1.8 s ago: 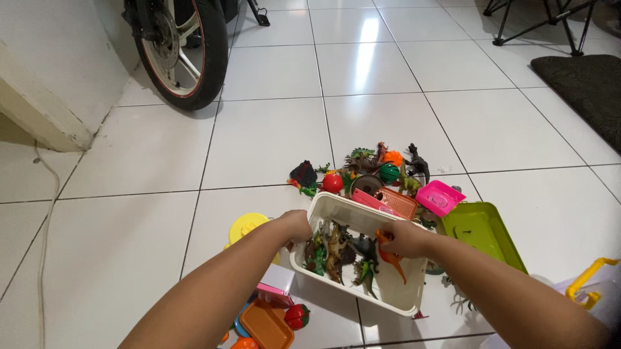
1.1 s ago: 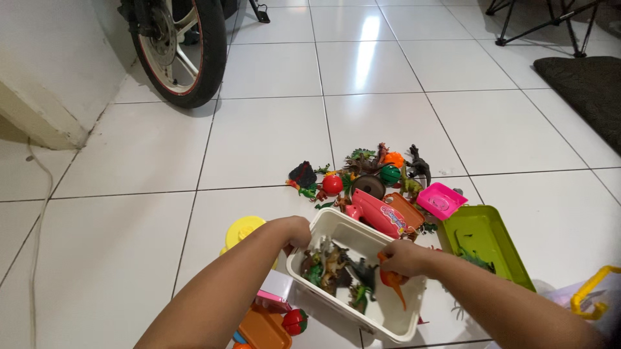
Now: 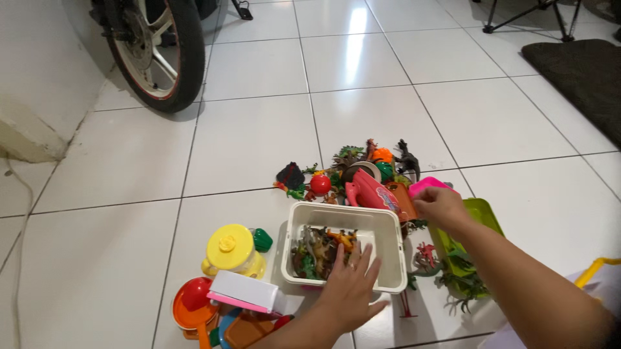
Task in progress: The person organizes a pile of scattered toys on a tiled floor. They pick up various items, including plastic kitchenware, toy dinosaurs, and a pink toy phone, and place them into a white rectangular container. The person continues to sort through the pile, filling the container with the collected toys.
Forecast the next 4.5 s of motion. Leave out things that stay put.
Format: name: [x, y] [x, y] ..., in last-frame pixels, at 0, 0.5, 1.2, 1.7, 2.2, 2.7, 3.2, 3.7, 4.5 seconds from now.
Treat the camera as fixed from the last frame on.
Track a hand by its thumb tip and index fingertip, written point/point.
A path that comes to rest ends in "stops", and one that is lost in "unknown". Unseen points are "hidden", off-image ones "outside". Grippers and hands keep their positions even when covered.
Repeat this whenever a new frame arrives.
gray-green long-necked toy dinosaur: [427, 270] [423, 279] [384, 199] [339, 196] [308, 211] hidden hidden hidden hidden
small red toy dinosaur: [425, 255] hidden hidden [347, 210] [353, 221] [353, 233] [343, 226] [328, 213] [307, 228]
left hand: [381, 299]/[374, 256] [349, 284]/[356, 277] [385, 225]/[368, 197] [339, 206]/[337, 198] [310, 224]/[302, 220] [310, 219]/[313, 220] [337, 229]/[342, 214] [328, 223]/[323, 208] [346, 243]/[345, 234]
right hand: [413, 207]/[413, 206] [425, 291]/[415, 265] [388, 191]/[387, 185] [355, 202]/[350, 195] [362, 221]/[360, 219] [363, 234]/[362, 233] [351, 231]/[346, 230] [429, 199]/[429, 190] [471, 258]/[473, 240]

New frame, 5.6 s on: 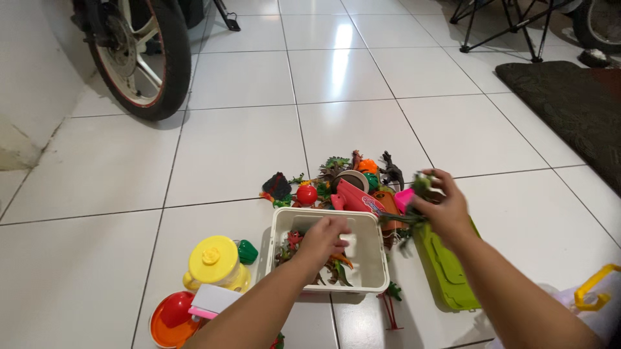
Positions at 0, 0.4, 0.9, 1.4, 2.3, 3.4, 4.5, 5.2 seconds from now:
green toy dinosaur: [422, 186] [358, 194] [358, 216] [332, 239] [318, 245] hidden hidden hidden
dark gray toy dinosaur: [409, 220] [335, 228] [314, 267] [315, 272] [315, 272] hidden hidden hidden
toy palm tree with red-brown trunks: [391, 305] [391, 305] [391, 305] [391, 305] [391, 305] [338, 248] [331, 275] [352, 290]
left hand: [342, 219]/[347, 224] [324, 220]/[324, 221] [298, 258]/[303, 263] [307, 245]/[319, 229] [276, 230]/[285, 196] [277, 230]/[279, 206] [265, 221]/[266, 202] [276, 239]/[272, 211]
right hand: [413, 199]/[424, 173] [347, 207]/[363, 183] [350, 231]/[356, 209] [335, 247]/[327, 233] [399, 259]/[406, 251] [339, 258]/[340, 251] [348, 274]/[343, 267] [379, 254]/[383, 248]

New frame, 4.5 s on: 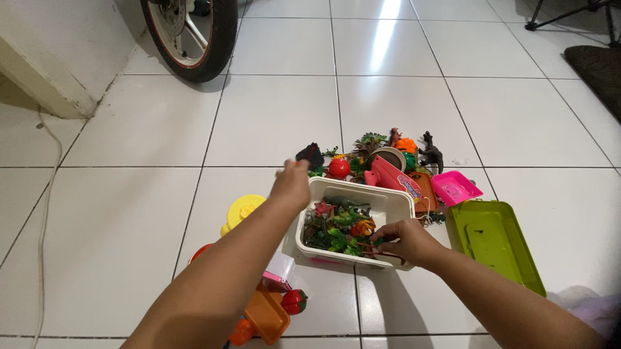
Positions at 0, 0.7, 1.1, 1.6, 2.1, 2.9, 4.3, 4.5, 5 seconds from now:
white rectangular container: [355, 223] [363, 225] [434, 280] [391, 286] [364, 271] stops
toy palm tree with red-brown trunks: [361, 247] [379, 265] stops
pink toy iron: [393, 179] [393, 179] [393, 179] [393, 179] [399, 187] [432, 81] [270, 29] [224, 40] [232, 137]
teal plastic toy: hidden hidden [369, 192] [369, 192] [369, 192] [369, 192] [358, 194] [356, 201] [329, 163]
left hand: [303, 186]/[305, 168] [311, 206]/[310, 178] [335, 218]/[333, 220] [328, 222]/[332, 221] [334, 230]/[341, 216] [395, 199]/[369, 152] [274, 55]/[271, 38] [242, 65]/[227, 54] [241, 137]/[236, 143]
right hand: [380, 248]/[375, 241] [413, 234]/[416, 229] [480, 243]/[471, 230] [422, 241]/[416, 226] [404, 199]/[424, 170] [438, 111]/[416, 109] [361, 206]/[356, 179] [360, 210]/[352, 195] [344, 168]/[341, 160]

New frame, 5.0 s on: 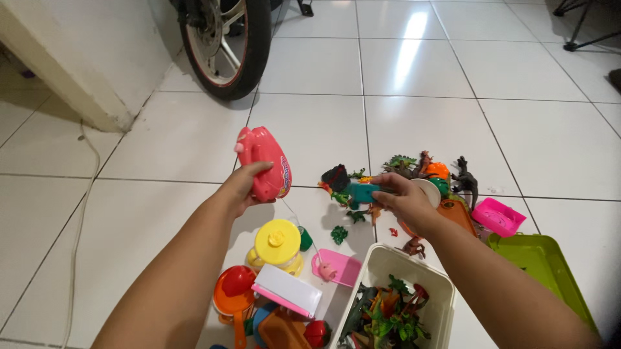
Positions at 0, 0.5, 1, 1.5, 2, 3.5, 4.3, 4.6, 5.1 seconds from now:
pink toy iron: [264, 165] [233, 220] [238, 235] [227, 234] stops
teal plastic toy: [362, 192] [324, 279] [340, 283] stops
orange toy carrot: [414, 217] [414, 217] [408, 219] [404, 225] [375, 212] [378, 190] [360, 181] [356, 179] [356, 177]
orange-brown toy cutting board: [456, 214] [456, 214] [456, 214] [456, 214] [456, 214] [392, 177] [372, 167] [359, 160] [357, 155]
dark translucent round lid: [417, 192] [417, 192] [417, 192] [394, 208] [402, 217] [396, 221] [390, 207] [402, 165] [394, 167]
left hand: [271, 163]/[264, 166] [246, 224]/[218, 217] [258, 232]/[223, 232] [321, 159]/[282, 133] [390, 200]/[383, 202] [383, 178]/[388, 171] [351, 171]/[365, 163] [354, 161]/[355, 160] [375, 173]/[370, 171]
right hand: [376, 196]/[373, 186] [338, 287]/[326, 282] [410, 224]/[406, 209] [403, 233]/[405, 214] [405, 212]/[402, 207] [412, 210]/[420, 201] [403, 209]/[405, 207] [411, 176]/[410, 170] [396, 176]/[401, 167]

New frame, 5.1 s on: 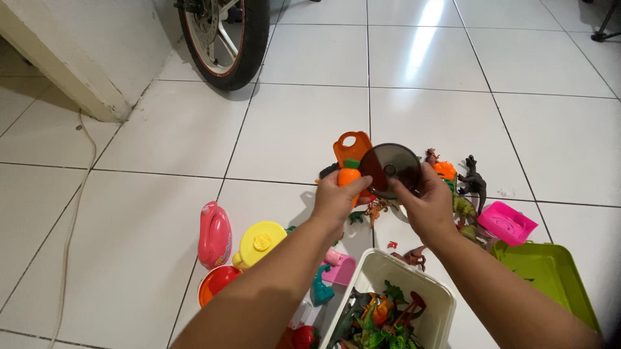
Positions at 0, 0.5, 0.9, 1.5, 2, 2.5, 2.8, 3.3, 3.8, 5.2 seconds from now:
orange toy carrot: [348, 180] [288, 181] [299, 221] [305, 247] [300, 281] [300, 285] hidden hidden hidden hidden
orange-brown toy cutting board: [353, 155] [334, 236] [324, 298] [319, 290] [319, 290] [319, 290] [319, 290] hidden hidden hidden
dark translucent round lid: [391, 171] [356, 222] [311, 268] [324, 244] stops
white toy pan with teal handle: [419, 203] [419, 203] [419, 203] [419, 203] [419, 203] [419, 203] [419, 206] [416, 199] [357, 188] [305, 204]
bright pink toy stove: [507, 224] [507, 224] [507, 224] [507, 224] [507, 224] [507, 224] [507, 224] [507, 224] [507, 224] [314, 269]
left hand: [369, 177]/[365, 173] [308, 190]/[305, 183] [328, 224]/[318, 220] [304, 180]/[311, 172] [281, 165]/[309, 156] [348, 202]/[343, 178] [367, 208]/[360, 184] [393, 216]/[386, 203] [380, 209]/[387, 216] [297, 205]/[285, 208]
right hand: [393, 182]/[399, 171] [353, 234]/[353, 221] [319, 287]/[327, 267] [314, 251]/[316, 215] [308, 289]/[311, 256] [423, 248]/[423, 229] [429, 257]/[428, 237] [438, 226]/[429, 219] [438, 242]/[436, 229] [322, 263]/[335, 246]

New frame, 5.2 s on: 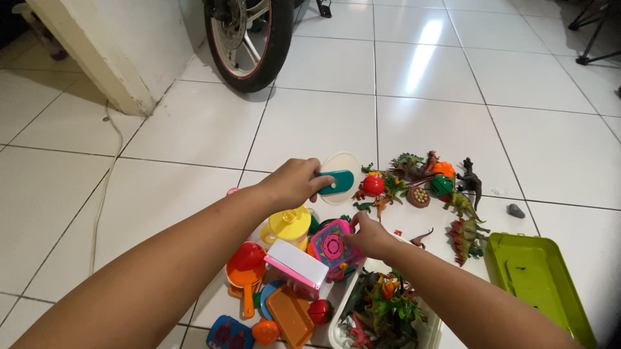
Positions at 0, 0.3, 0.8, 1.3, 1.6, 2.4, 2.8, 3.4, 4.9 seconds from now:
white rectangular container: [388, 305] [388, 305] [388, 305] [388, 305] [388, 305] [392, 297] [384, 300] [437, 288] [421, 313]
white toy pan with teal handle: [339, 179] [338, 186] [362, 190] [330, 237] stops
bright pink toy stove: [335, 245] [331, 244] [344, 255] stops
green toy stegosaurus with red plates: [466, 238] [466, 238] [466, 238] [466, 238] [466, 238] [472, 232] [490, 238] [479, 199] [383, 298]
left hand: [332, 179]/[320, 183] [330, 185]/[317, 189] [323, 167]/[310, 154] [320, 183]/[312, 177] [320, 204]/[317, 199] [384, 270]/[385, 241] [369, 255]/[372, 220] [397, 276]/[368, 271] [357, 335]/[356, 338]
right hand: [342, 239]/[353, 227] [348, 234]/[352, 234] [383, 181]/[374, 176] [343, 232]/[343, 225] [346, 231]/[353, 221] [460, 245]/[491, 233] [479, 257]/[500, 241] [493, 216]/[485, 211] [425, 216]/[428, 215]

